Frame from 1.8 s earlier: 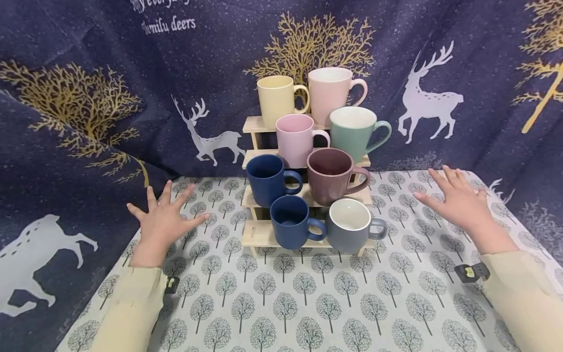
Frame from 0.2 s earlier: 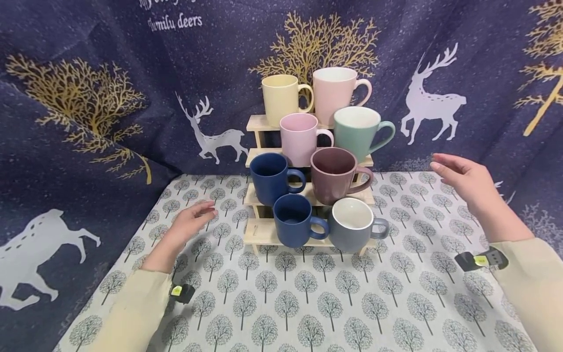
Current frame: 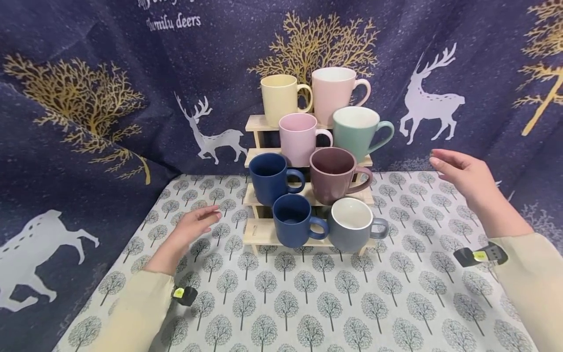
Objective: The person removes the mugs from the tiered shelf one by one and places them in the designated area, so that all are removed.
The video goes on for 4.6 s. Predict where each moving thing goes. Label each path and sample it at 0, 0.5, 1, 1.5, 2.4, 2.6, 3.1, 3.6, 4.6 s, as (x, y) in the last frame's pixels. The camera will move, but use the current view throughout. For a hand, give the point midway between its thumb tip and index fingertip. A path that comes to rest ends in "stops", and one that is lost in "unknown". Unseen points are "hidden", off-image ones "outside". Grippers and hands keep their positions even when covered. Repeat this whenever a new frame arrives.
left hand: (218, 211) (231, 219) (239, 223) (245, 228) (245, 233) stops
right hand: (432, 154) (427, 139) (427, 123) (424, 107) (400, 90) (390, 86) (379, 78) (367, 79) (359, 82)

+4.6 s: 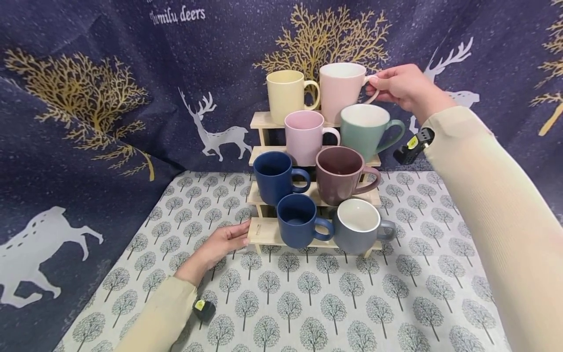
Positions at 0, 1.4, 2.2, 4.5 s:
pale pink mug with white interior: (341, 91) (347, 86) (361, 70) (446, 96)
right hand: (369, 78) (374, 73) (389, 60) (489, 88)

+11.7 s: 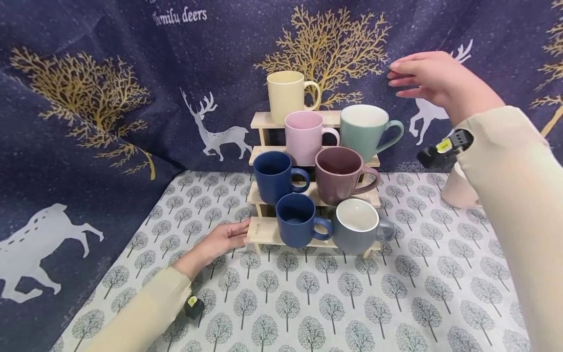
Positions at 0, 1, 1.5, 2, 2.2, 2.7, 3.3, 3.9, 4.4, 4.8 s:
yellow mug: (287, 96) (287, 96) (287, 96) (287, 95) (286, 96) (285, 96) (286, 90) (287, 82) (292, 68) (303, 59)
right hand: (392, 66) (326, 70) (312, 76) (307, 82) (306, 84) (305, 86) (307, 79) (309, 70) (317, 56) (328, 45)

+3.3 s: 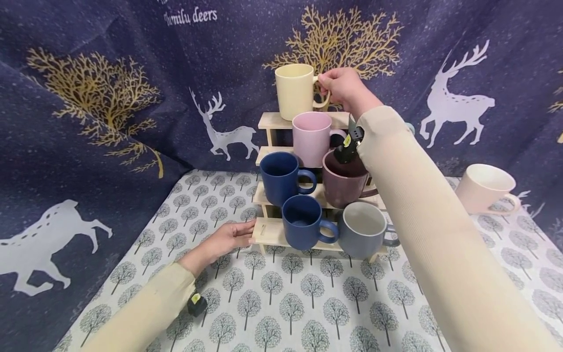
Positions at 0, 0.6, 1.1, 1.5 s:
yellow mug: (295, 91) (295, 82) (302, 68) (313, 59)
right hand: (316, 80) (319, 70) (327, 56) (338, 45)

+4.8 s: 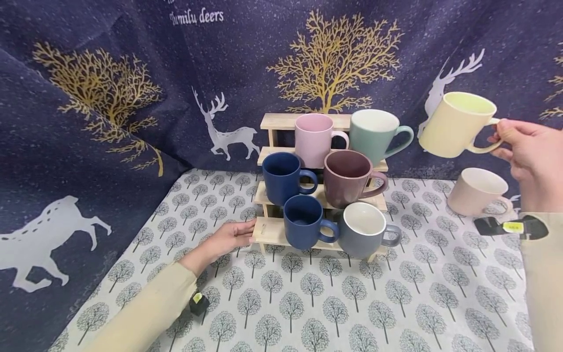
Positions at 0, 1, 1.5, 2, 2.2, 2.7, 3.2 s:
yellow mug: (456, 125) (451, 161) (442, 174) (434, 183) (434, 186) (433, 189) (436, 190)
right hand: (497, 120) (480, 165) (467, 181) (460, 189) (459, 192) stops

